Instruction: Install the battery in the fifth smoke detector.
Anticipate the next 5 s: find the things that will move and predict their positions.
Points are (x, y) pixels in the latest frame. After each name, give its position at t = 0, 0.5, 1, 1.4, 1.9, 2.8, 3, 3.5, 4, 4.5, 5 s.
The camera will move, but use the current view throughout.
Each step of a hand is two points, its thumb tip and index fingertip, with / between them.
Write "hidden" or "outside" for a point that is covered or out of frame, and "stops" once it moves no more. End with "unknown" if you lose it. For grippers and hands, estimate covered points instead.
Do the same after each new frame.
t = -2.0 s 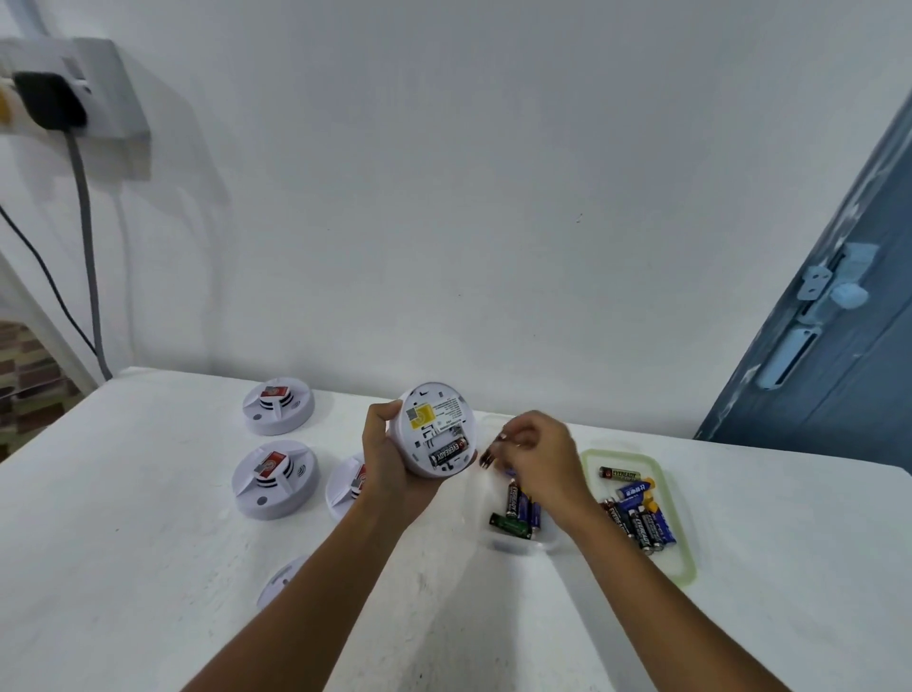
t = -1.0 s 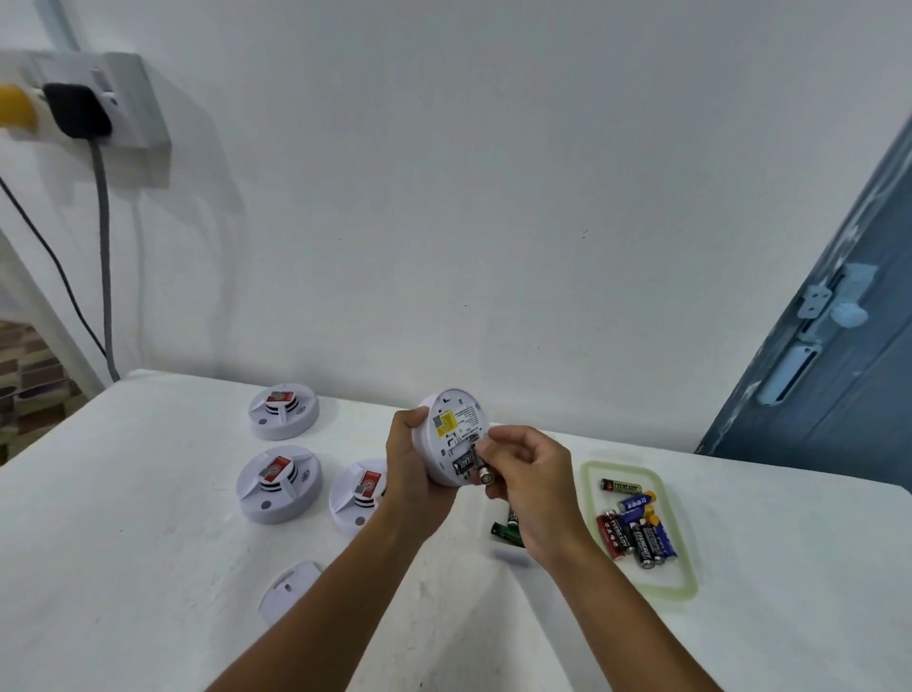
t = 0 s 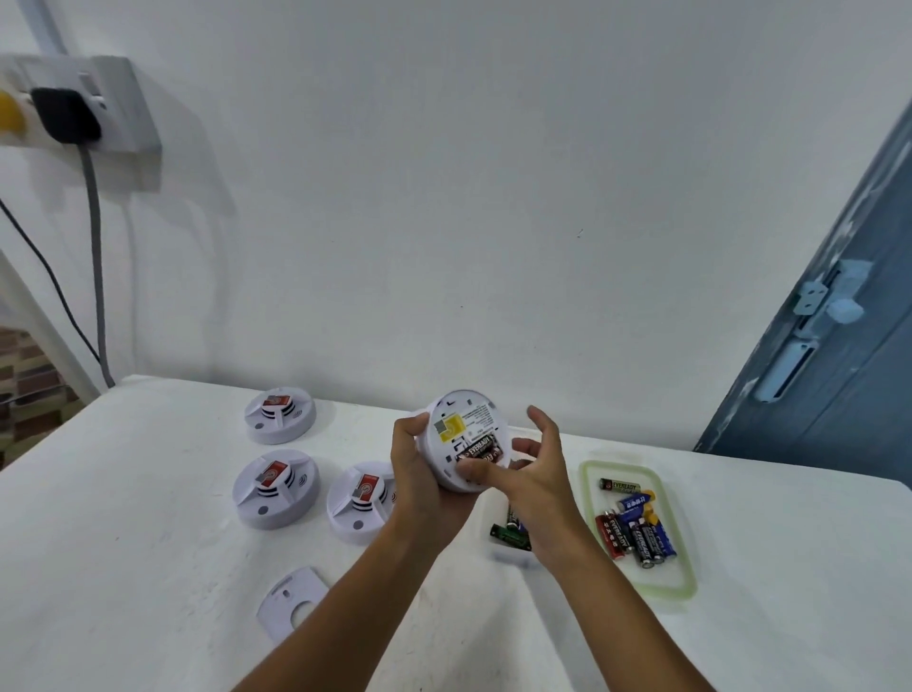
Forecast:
white round smoke detector: (465, 439) (468, 451) (356, 481) (186, 565) (151, 592) (153, 586) (145, 586) (154, 582) (149, 589) (141, 595) (155, 593)
white mounting plate: (294, 605) (294, 605) (294, 605) (257, 635) (159, 610) (92, 606) (90, 604) (86, 604) (86, 610) (84, 613) (92, 618)
black AA battery: (483, 457) (472, 480) (369, 508) (204, 592) (174, 612) hidden hidden hidden hidden hidden hidden
left hand: (434, 418)/(476, 407) (432, 417)/(488, 414) (320, 454)/(379, 433) (141, 559)/(216, 507) (100, 592)/(190, 530) (126, 559)/(191, 532) (115, 568)/(191, 532) (122, 557)/(198, 525) (111, 573)/(200, 532) (118, 580)/(199, 539) (106, 592)/(188, 543)
right hand: (451, 468)/(518, 405) (482, 460)/(488, 422) (411, 491)/(413, 471) (269, 664)/(310, 570) (210, 614)/(242, 554) (145, 607)/(167, 516) (147, 605)/(177, 512) (146, 608)/(169, 522) (150, 602)/(183, 519) (150, 576)/(185, 522) (157, 581)/(187, 529)

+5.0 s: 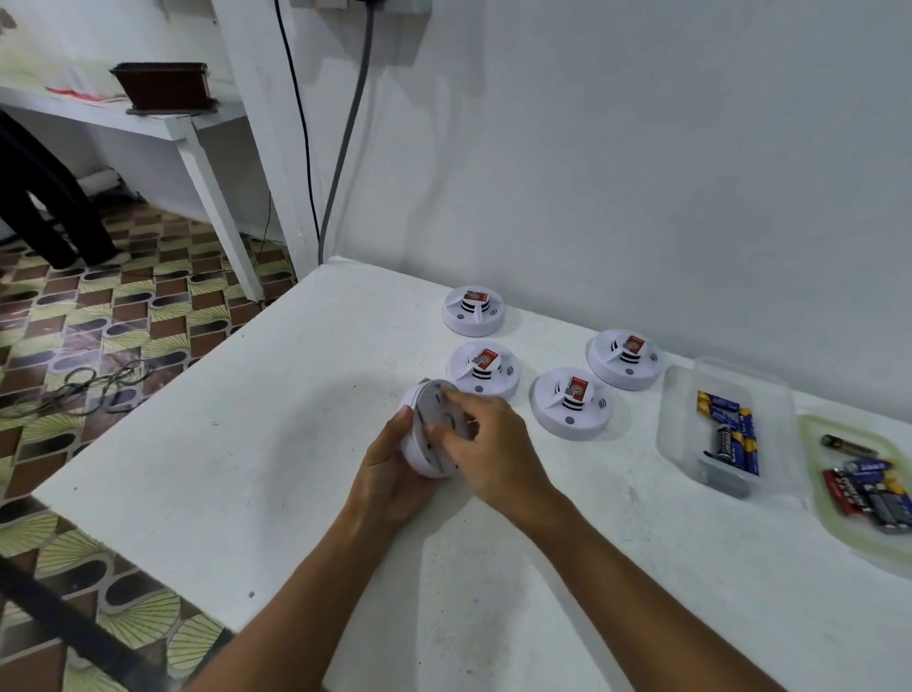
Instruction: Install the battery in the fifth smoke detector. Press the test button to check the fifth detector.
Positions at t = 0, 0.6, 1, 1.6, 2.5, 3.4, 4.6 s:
white round smoke detector: (433, 428) (522, 461) stops
left hand: (425, 412)/(459, 394) (533, 452)/(515, 389) (499, 462)/(496, 435) (489, 459)/(498, 433) stops
right hand: (429, 419)/(440, 385) (542, 459)/(506, 435) (525, 501)/(528, 432) (520, 498)/(530, 432) (518, 499)/(530, 432) (523, 503)/(532, 434) (572, 443)/(527, 438)

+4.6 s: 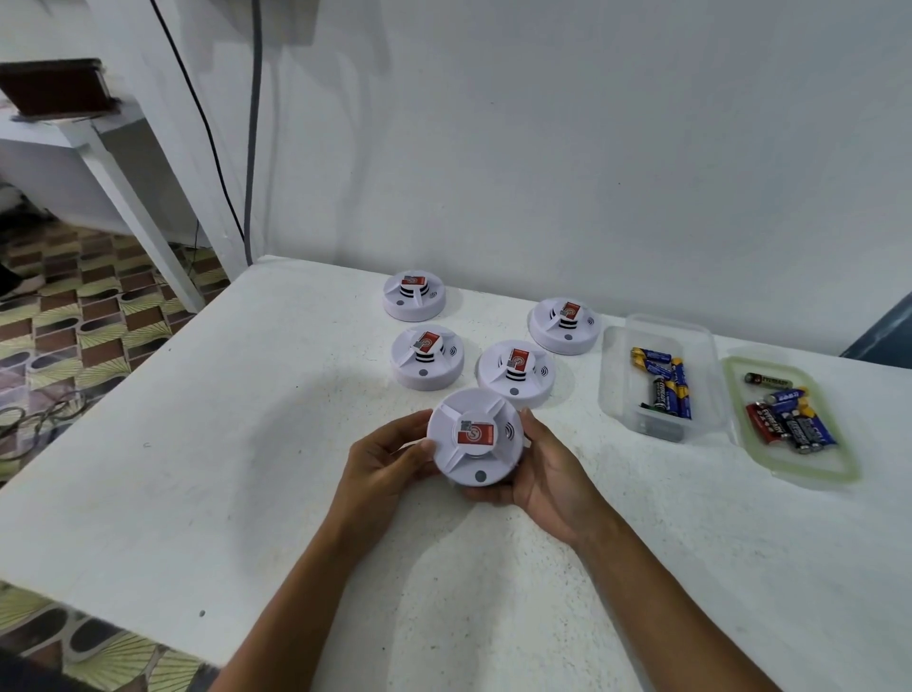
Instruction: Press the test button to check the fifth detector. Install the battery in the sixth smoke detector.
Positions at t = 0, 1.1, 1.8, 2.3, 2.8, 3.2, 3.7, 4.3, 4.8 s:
white round smoke detector: (476, 437) (474, 435) (475, 434) (477, 434) (457, 334) (477, 274) (474, 296) (482, 301) (482, 301)
white round smoke detector: (564, 324) (564, 324) (564, 324) (564, 324) (564, 324) (564, 324) (564, 324) (564, 324) (581, 306)
left hand: (429, 442)/(438, 415) (429, 444)/(440, 415) (433, 437)/(441, 409) (435, 438)/(445, 414) (422, 336)/(434, 321) (435, 269)/(427, 247) (428, 316)/(425, 274) (515, 286)/(520, 253) (601, 324)/(607, 279)
right hand: (515, 413)/(474, 414) (515, 416)/(477, 412) (523, 409)/(482, 414) (514, 417)/(479, 424) (427, 374)/(460, 297) (461, 312)/(481, 256) (460, 326)/(479, 280) (537, 236)/(554, 222) (648, 276)/(649, 263)

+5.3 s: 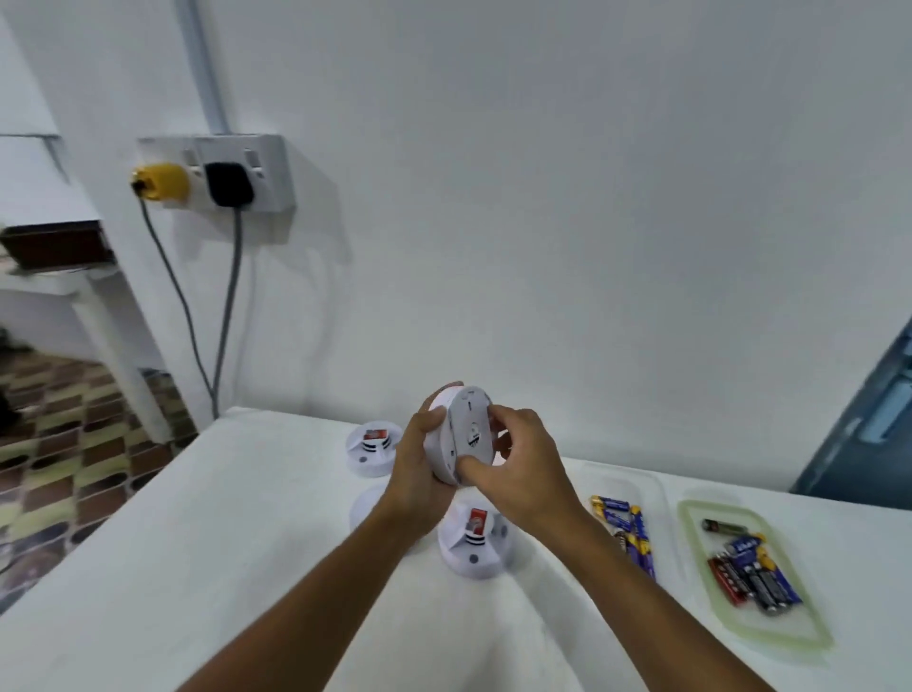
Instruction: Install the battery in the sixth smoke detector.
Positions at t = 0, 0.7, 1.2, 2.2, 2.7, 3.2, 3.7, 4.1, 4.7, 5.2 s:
white round smoke detector: (459, 435) (421, 497) (409, 490) (337, 505) (232, 505) (295, 481) (652, 472) (739, 490) (742, 497) (742, 504)
white mounting plate: (472, 432) (438, 492) (421, 484) (356, 495) (319, 598) (280, 618) stops
red AA battery: hidden hidden hidden hidden (242, 525) (303, 505) (668, 498) (760, 514) (753, 519) (754, 527)
black Eveready AA battery: hidden hidden hidden hidden (230, 514) (296, 491) (668, 484) (762, 504) (769, 510) (767, 516)
left hand: (455, 411)/(482, 395) (416, 484)/(438, 451) (397, 452)/(433, 457) (318, 463)/(367, 463) (191, 481)/(253, 468) (267, 454)/(324, 446) (635, 440)/(660, 438) (716, 453)/(741, 445) (721, 462)/(742, 452) (710, 468)/(744, 457)
right hand: (457, 453)/(478, 404) (410, 544)/(434, 466) (402, 526)/(423, 455) (328, 507)/(365, 479) (289, 611)/(295, 569) (337, 539)/(336, 522) (697, 509)/(693, 494) (762, 518)/(755, 502) (745, 522)/(761, 530) (758, 519)/(767, 522)

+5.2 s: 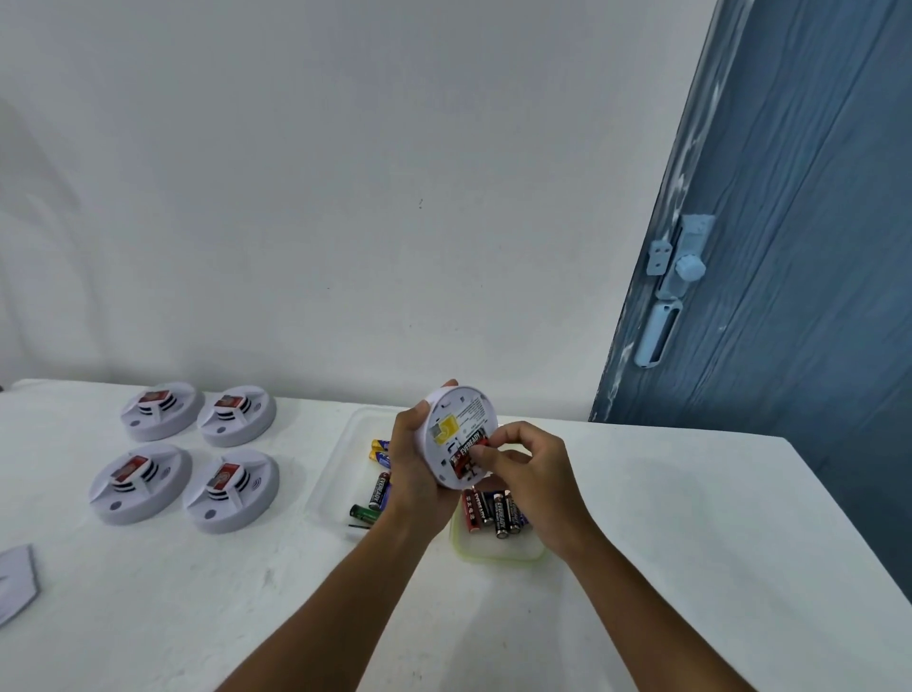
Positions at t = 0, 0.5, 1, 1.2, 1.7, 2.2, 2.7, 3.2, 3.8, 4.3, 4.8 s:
white round smoke detector: (457, 437) (460, 428) (418, 416) (414, 415) (424, 418) (425, 426) (406, 410) (344, 410) (297, 410) (297, 403) (294, 401)
black Eveready AA battery: (466, 447) (470, 442) (430, 423) (426, 423) (431, 432) (437, 439) (486, 535) (491, 538) stops
green AA battery: (365, 515) (365, 515) (365, 515) (365, 515) (365, 515) (365, 515) (365, 515) (365, 515) (342, 464) (319, 413) (304, 421)
left hand: (429, 403)/(466, 390) (437, 401)/(473, 389) (392, 387)/(424, 375) (384, 386)/(425, 373) (398, 388)/(439, 384) (401, 388)/(441, 399) (381, 377)/(414, 380) (314, 375)/(356, 374) (275, 370)/(313, 375) (271, 366)/(315, 368) (267, 367)/(308, 366)
right hand: (472, 450)/(488, 453) (487, 434)/(499, 435) (469, 453)/(470, 447) (456, 421)/(453, 409) (427, 448)/(442, 424) (445, 454)/(430, 437) (466, 521)/(472, 529) (415, 478)/(406, 475) (358, 496)/(362, 491) (320, 425)/(331, 405) (324, 413)/(321, 399)

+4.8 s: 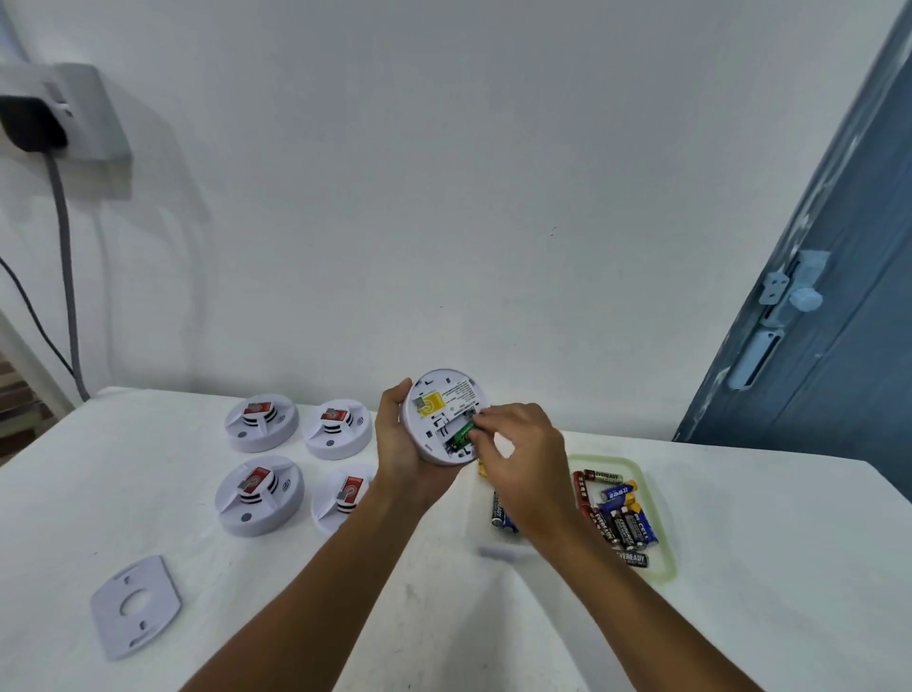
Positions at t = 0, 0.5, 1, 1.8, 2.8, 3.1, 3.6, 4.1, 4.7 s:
white round smoke detector: (445, 417) (441, 422) (437, 420) (437, 420) (436, 425) (437, 426) (452, 436) (471, 447) (436, 433)
green AA battery: (462, 437) (472, 439) (506, 409) (455, 438) (452, 446) (452, 447) (465, 458) (480, 464) (475, 491)
left hand: (414, 383)/(461, 383) (413, 387)/(461, 389) (403, 386)/(445, 382) (404, 388)/(448, 381) (406, 391)/(452, 378) (412, 393)/(454, 379) (426, 404)/(462, 387) (456, 418)/(480, 398) (409, 401)/(440, 391)
right hand: (479, 429)/(474, 415) (474, 443)/(466, 431) (502, 411)/(512, 389) (482, 446)/(469, 407) (472, 462)/(464, 430) (477, 469)/(465, 432) (474, 446)/(484, 439) (489, 446)/(495, 444) (499, 479)/(490, 481)

